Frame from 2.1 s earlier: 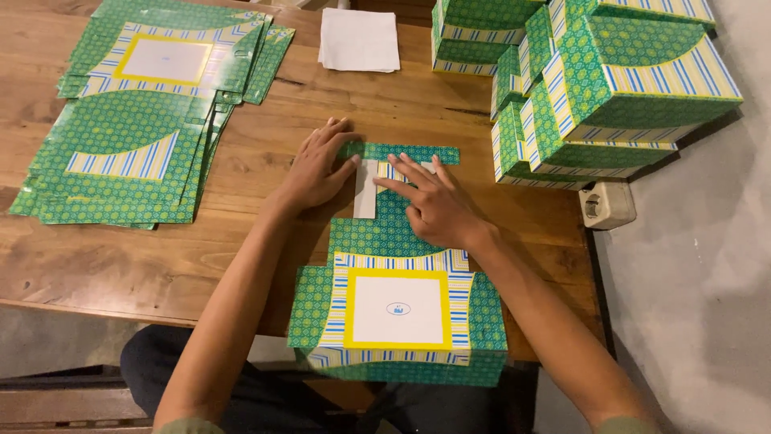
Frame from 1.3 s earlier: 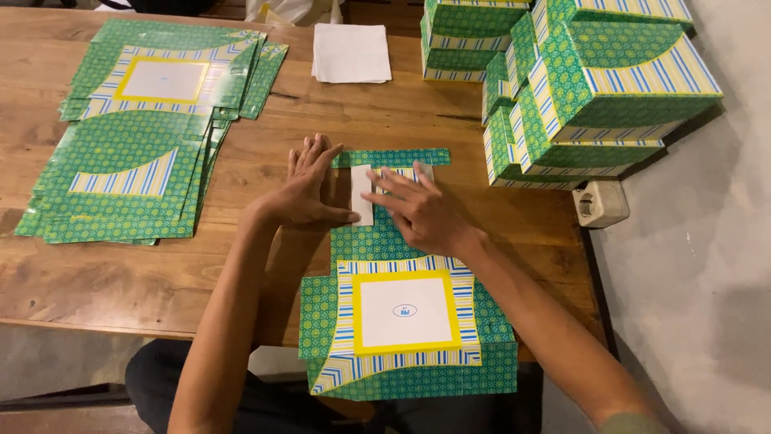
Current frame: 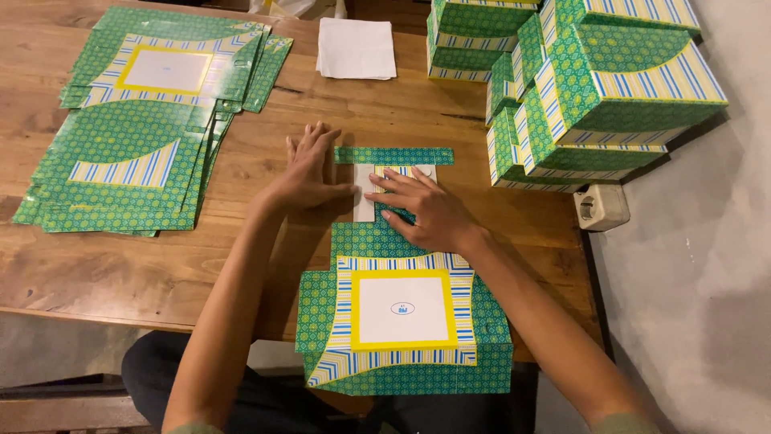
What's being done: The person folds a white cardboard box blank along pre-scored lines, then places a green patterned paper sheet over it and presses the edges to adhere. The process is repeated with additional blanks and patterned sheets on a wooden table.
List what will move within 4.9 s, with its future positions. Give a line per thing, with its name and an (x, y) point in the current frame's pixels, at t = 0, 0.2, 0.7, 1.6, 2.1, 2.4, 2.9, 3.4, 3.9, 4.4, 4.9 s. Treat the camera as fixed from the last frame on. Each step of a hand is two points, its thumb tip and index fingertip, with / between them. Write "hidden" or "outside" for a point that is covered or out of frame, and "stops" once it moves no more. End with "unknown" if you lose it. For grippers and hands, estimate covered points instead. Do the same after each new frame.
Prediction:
green patterned cardboard box blank with white inside: (399, 253) (399, 253) (400, 254) (398, 255) (407, 249) (390, 239) (339, 94) (360, 194) (352, 205) (351, 206) (360, 212)
left hand: (358, 194)/(341, 131) (357, 221)/(342, 137) (358, 210)/(342, 131) (355, 170)/(336, 129) (377, 243)/(346, 164) (359, 204)/(357, 183) (277, 39)/(272, 22) (338, 233)/(356, 239) (351, 277)/(354, 267) (373, 232)/(381, 217) (401, 245)/(391, 157)
right hand: (384, 212)/(364, 197) (383, 211)/(364, 197) (384, 212)/(365, 197) (387, 211)/(369, 196) (438, 192)/(424, 158) (449, 203)/(457, 188) (454, 163)/(465, 143) (440, 166)/(428, 191) (424, 231)/(428, 223) (435, 218)/(436, 215) (423, 200)/(425, 193)

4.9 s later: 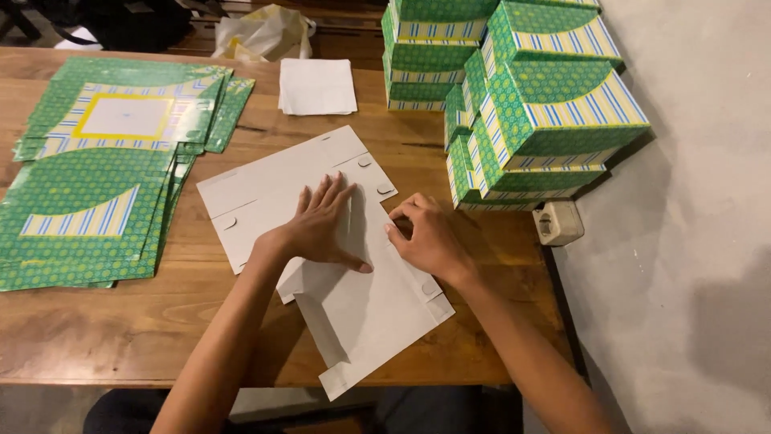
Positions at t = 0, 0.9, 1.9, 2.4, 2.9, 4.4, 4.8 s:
green patterned cardboard box blank with white inside: (328, 245) (328, 260) stops
left hand: (370, 275)/(356, 188) (361, 252)/(368, 196) (362, 257)/(369, 197) (362, 256)/(369, 197) (362, 256)/(370, 198) (362, 258)/(369, 198) (322, 198)/(321, 158)
right hand: (389, 229)/(392, 221) (372, 241)/(367, 210) (366, 286)/(363, 203) (364, 235)/(362, 204) (363, 281)/(364, 203) stops

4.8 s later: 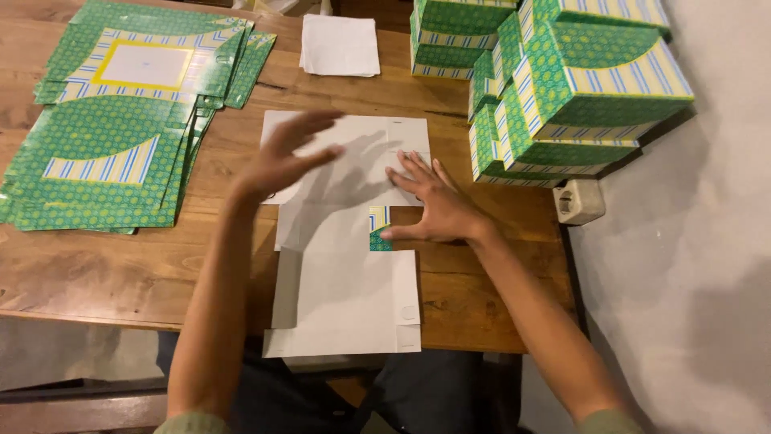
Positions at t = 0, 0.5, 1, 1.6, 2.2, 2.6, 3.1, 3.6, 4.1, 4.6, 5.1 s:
green patterned cardboard box blank with white inside: (345, 228) (342, 228) (365, 216) (381, 203) stops
left hand: (343, 158)/(344, 117) (293, 233)/(283, 213) (330, 223)/(342, 212) (349, 201)/(364, 174) (347, 197)/(351, 147) (344, 202)/(348, 147) (342, 230)/(348, 145) (347, 208)/(346, 145) (342, 189)/(345, 145) (342, 222)/(349, 150) (343, 221)/(352, 150)
right hand: (382, 242)/(386, 170) (389, 223)/(367, 180) (393, 207)/(385, 175) (370, 220)/(395, 164) (350, 215)/(376, 166) stops

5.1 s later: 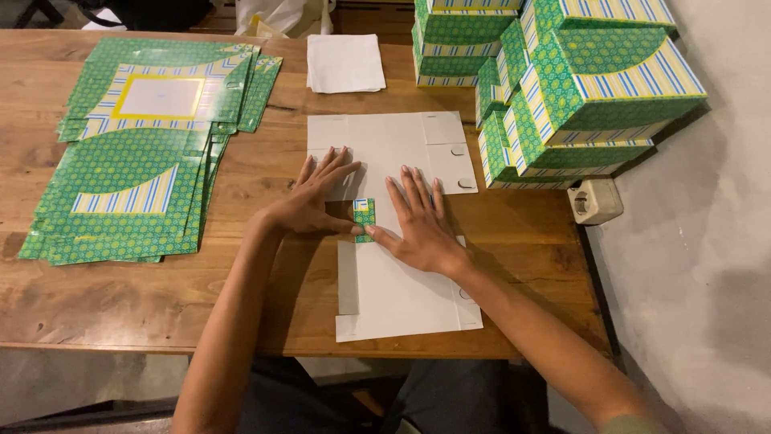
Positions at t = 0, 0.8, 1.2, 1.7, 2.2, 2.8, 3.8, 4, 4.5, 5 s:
green patterned cardboard box blank with white inside: (396, 218) (396, 217) (407, 217) (407, 184) (371, 175) (372, 198) (376, 204) (376, 204) (370, 206) (371, 208)
left hand: (357, 237)/(360, 166) (358, 202)/(351, 147) (333, 165)/(342, 136) (353, 159)/(374, 186) (312, 157)/(320, 125) (314, 192)/(285, 165) (354, 211)/(382, 185) (375, 222)/(391, 187) (394, 228)/(398, 199) (393, 227)/(397, 196)
right hand: (366, 231)/(387, 181) (365, 234)/(384, 221) (379, 221)/(382, 219) (441, 160)/(443, 157) (444, 166)/(435, 167) (436, 191)/(442, 200) (409, 212)/(406, 202) (407, 217)/(404, 196) (414, 194)/(412, 179) (407, 228)/(410, 176)

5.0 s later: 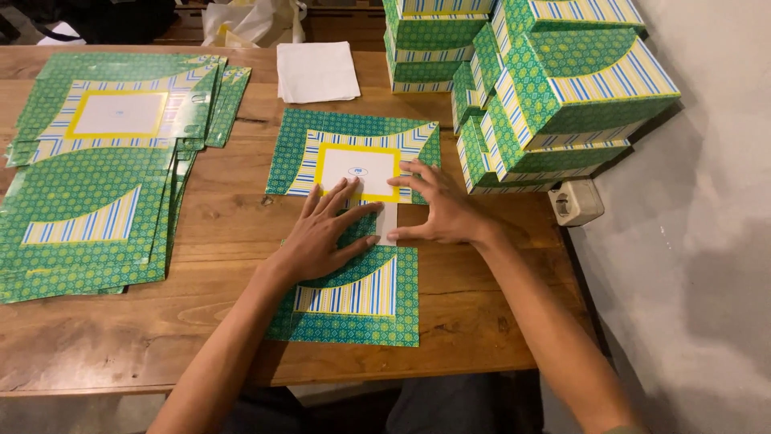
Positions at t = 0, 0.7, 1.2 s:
right hand: (390, 241)/(391, 186) (391, 208)/(390, 183) (388, 230)/(387, 181)

